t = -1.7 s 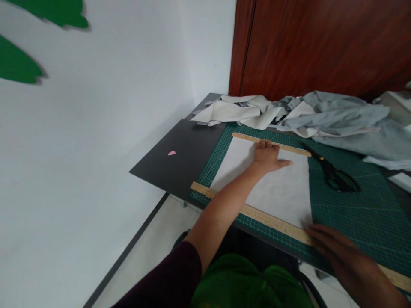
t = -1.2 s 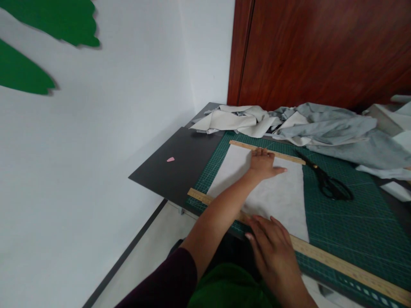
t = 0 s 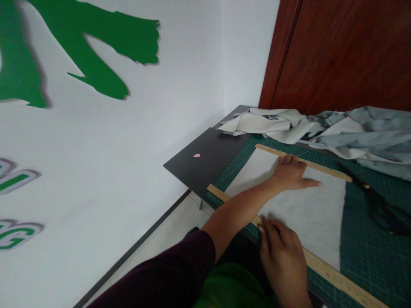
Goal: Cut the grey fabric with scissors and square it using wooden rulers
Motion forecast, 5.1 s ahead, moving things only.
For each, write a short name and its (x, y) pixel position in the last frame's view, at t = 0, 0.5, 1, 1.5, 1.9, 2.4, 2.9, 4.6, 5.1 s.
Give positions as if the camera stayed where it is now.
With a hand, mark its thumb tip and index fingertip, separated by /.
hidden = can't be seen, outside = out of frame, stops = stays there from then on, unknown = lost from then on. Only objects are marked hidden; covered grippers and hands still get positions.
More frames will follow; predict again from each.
long wide wooden ruler: (317, 265) (317, 264) (319, 266) (320, 267) (313, 260) (308, 256) (308, 255) (304, 261) (303, 258)
left hand: (321, 184)/(302, 170) (322, 185)/(302, 169) (322, 187)/(303, 169) (322, 187)/(304, 168) (320, 183)/(305, 164) (322, 182)/(306, 163) (322, 183)/(305, 163) stops
right hand: (260, 232)/(262, 220) (262, 230)/(263, 219) (262, 229)/(263, 220) (263, 229)/(264, 218) (267, 225)/(264, 214) (276, 232)/(278, 220) (288, 241)/(282, 235) (254, 252)/(269, 226) unknown

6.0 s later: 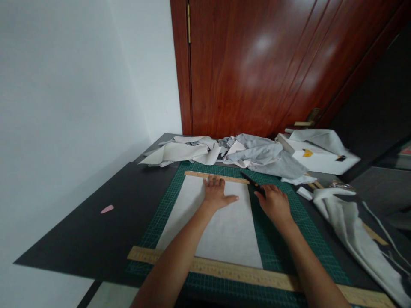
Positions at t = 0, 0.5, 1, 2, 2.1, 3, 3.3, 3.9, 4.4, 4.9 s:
black tailor scissors: (261, 190) (263, 191) (280, 193) (283, 196) stops
left hand: (239, 198)/(223, 181) (238, 197)/(223, 181) (238, 197)/(222, 180) (236, 192)/(224, 179) (236, 192)/(224, 179) (236, 192)/(225, 179) (235, 191)/(224, 178) (235, 191)/(224, 178) (235, 193)/(224, 179) (237, 195)/(224, 181)
right hand: (258, 190)/(260, 188) (263, 195)/(264, 189) (273, 192)/(277, 187) (247, 208)/(246, 201) (247, 208)/(245, 201) (247, 222)/(246, 214) (241, 212)/(236, 202) (236, 211)/(238, 193) (238, 207)/(241, 192) (242, 209)/(242, 194)

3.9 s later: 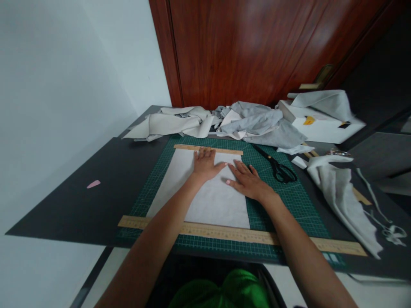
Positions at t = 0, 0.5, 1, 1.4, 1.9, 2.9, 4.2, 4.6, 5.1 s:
left hand: (226, 162)/(215, 150) (226, 164)/(215, 152) (228, 167)/(215, 154) (227, 167)/(216, 154) (227, 167)/(216, 154) (223, 167)/(215, 154) (260, 187)/(241, 172) (227, 200)/(213, 189) (188, 209)/(183, 187)
right hand: (226, 182)/(229, 165) (228, 178)/(233, 164) (233, 180)/(234, 166) (234, 182)/(235, 167) (232, 185)/(234, 168) (231, 183)/(234, 167) (216, 251)/(213, 233) (210, 246)/(210, 234) (208, 244)/(211, 234)

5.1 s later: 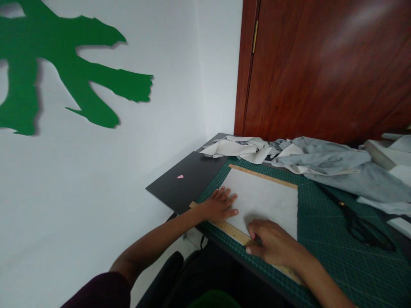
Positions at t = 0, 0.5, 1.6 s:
long wide wooden ruler: (279, 264) (284, 267) (288, 264)
left hand: (236, 214)/(235, 195) (263, 251)/(249, 226) (256, 242)/(253, 220)

